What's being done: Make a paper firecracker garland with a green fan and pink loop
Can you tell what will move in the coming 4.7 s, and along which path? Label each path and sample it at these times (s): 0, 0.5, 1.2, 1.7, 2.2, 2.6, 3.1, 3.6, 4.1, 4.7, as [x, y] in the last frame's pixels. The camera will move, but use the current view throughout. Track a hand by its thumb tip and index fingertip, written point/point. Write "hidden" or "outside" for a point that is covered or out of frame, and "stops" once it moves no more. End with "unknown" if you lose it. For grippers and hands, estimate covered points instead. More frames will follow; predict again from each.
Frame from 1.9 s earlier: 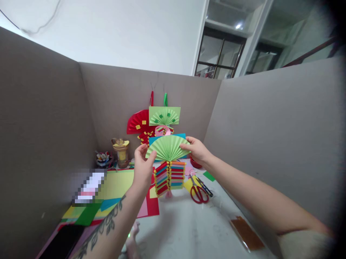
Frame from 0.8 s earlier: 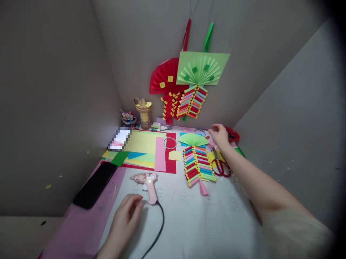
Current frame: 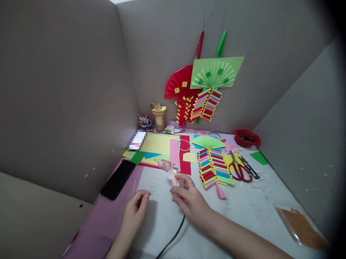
pink hot glue gun: [171, 172] [172, 144] stops
small pale yellow paper piece: [189, 158] [189, 158] [191, 155] [211, 166] [204, 177] [207, 179] [209, 176] [211, 175] [212, 174] [206, 177]
left hand: [149, 195]/[151, 198] [164, 192]/[167, 191] [186, 156]/[185, 155] [207, 168]/[203, 170] [205, 179]/[203, 180] [204, 178]/[201, 179] [202, 179]/[204, 178] [206, 178]/[202, 178] [203, 175]/[200, 174] [200, 179]/[201, 174]
right hand: [175, 197]/[170, 193] [162, 157]/[163, 151] [237, 168]/[240, 179] [219, 172]/[217, 166] [213, 184]/[207, 180] [213, 184]/[208, 180] [214, 178]/[215, 180] [216, 177]/[215, 178] [220, 179]/[213, 177] [213, 183]/[208, 180]

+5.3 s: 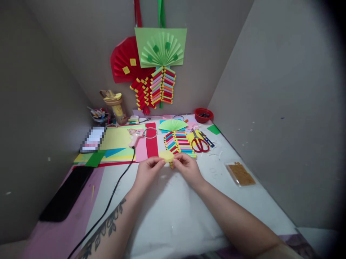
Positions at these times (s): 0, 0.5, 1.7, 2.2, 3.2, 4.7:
small pale yellow paper piece: [167, 157] [168, 157] [167, 159] [169, 158] [170, 158] [170, 164]
right hand: [173, 161]/[174, 162] [174, 158]/[176, 161] [173, 159]/[177, 161] [174, 158]/[178, 160] [172, 163]/[179, 154] [171, 164]/[172, 163]

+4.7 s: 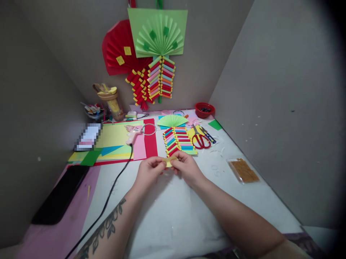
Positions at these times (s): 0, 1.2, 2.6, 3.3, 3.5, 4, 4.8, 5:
small pale yellow paper piece: [169, 162] [170, 161] [169, 164] [166, 160] [170, 161] [166, 164] [160, 156] [156, 150]
red-handled scissors: [199, 138] [199, 138] [199, 138] [199, 138] [199, 138] [199, 138] [206, 134] [200, 138]
left hand: [166, 163]/[168, 163] [167, 163]/[163, 157] [170, 168]/[169, 164] [162, 162]/[159, 157] [167, 164]/[165, 161] [167, 165]/[166, 169] [158, 158]/[157, 162] [156, 153]/[155, 155]
right hand: [170, 162]/[172, 161] [171, 159]/[174, 154] [172, 163]/[174, 160] [176, 154]/[180, 151] [169, 162]/[170, 163] [172, 162]/[173, 167] [202, 136]/[206, 136] [193, 143]/[192, 142]

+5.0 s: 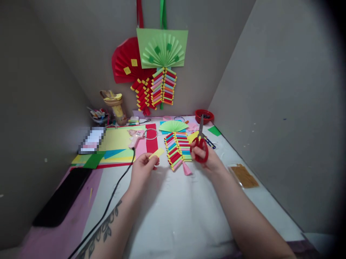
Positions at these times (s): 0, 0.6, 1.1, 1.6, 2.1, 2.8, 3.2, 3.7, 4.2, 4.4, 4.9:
small pale yellow paper piece: [158, 153] [163, 142] [165, 145] [165, 145] [165, 145] [163, 143] [161, 137] [167, 145] [167, 145] [167, 145] [164, 147]
red-handled scissors: [200, 142] [175, 164] [176, 163] [176, 163] [176, 162] [177, 162] [175, 165] [175, 165] [175, 164] [175, 164] [174, 168]
left hand: [158, 156]/[157, 159] [163, 143]/[162, 147] [166, 146]/[164, 150] [167, 146]/[165, 150] [168, 146]/[165, 150] [166, 144]/[164, 148] [162, 139]/[161, 140] [167, 148]/[163, 144] [168, 148]/[163, 145] [168, 147]/[163, 145] [164, 151]/[169, 146]
right hand: [194, 148]/[193, 146] [175, 161]/[171, 169] [178, 169]/[172, 171] [176, 169]/[172, 172] [173, 167]/[173, 171] [169, 167]/[175, 171] [169, 166]/[170, 167] [168, 173]/[171, 169] [167, 169]/[172, 171] [168, 169]/[172, 171] [167, 175]/[171, 175]

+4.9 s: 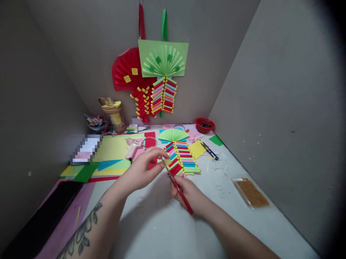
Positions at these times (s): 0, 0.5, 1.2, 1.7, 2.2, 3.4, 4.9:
small pale yellow paper piece: [165, 161] [158, 170] [151, 162] [169, 169] [181, 172] [185, 171] [187, 171]
red-handled scissors: [176, 184] [175, 191] [176, 184] [163, 201] stops
left hand: [165, 166]/[170, 159] [157, 172]/[168, 171] [152, 165]/[158, 158] [170, 171]/[173, 164] [176, 171]/[178, 166] [184, 174]/[182, 168] [187, 176]/[187, 167]
right hand: [168, 192]/[172, 193] [170, 199]/[171, 198] [170, 195]/[174, 193] [172, 185]/[170, 182] [187, 169]/[189, 175] [189, 168]/[190, 173] [191, 169]/[191, 174]

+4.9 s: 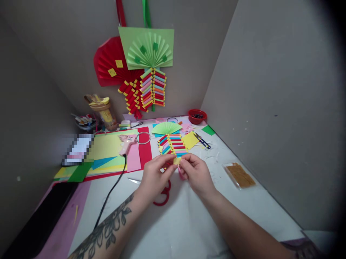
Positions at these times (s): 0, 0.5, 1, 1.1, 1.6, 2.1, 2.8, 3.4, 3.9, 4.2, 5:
small pale yellow paper piece: [177, 161] [178, 161] [177, 161] [177, 161] [177, 161] [178, 162] [176, 162] [171, 161] [118, 134] [119, 134] [150, 148]
red-handled scissors: [158, 191] [158, 191] [158, 191] [158, 191] [158, 191] [158, 191] [158, 191] [158, 191] [149, 191] [158, 169] [172, 179]
left hand: [177, 166]/[177, 157] [178, 163]/[175, 160] [176, 163]/[173, 160] [176, 163]/[173, 159] [178, 164]/[174, 161] [176, 161]/[175, 161] [176, 164]/[177, 168] [169, 162]/[171, 165] [119, 132]/[121, 135] [121, 135]/[122, 138] [153, 149]/[151, 154]
right hand: [180, 159]/[181, 163] [180, 159]/[180, 163] [179, 163]/[177, 156] [178, 164]/[177, 156] [180, 160]/[181, 162] [182, 160]/[182, 163] [180, 160]/[181, 166] [176, 161]/[175, 165] [157, 197]/[157, 189] [159, 180]/[159, 180] [204, 194]/[168, 199]

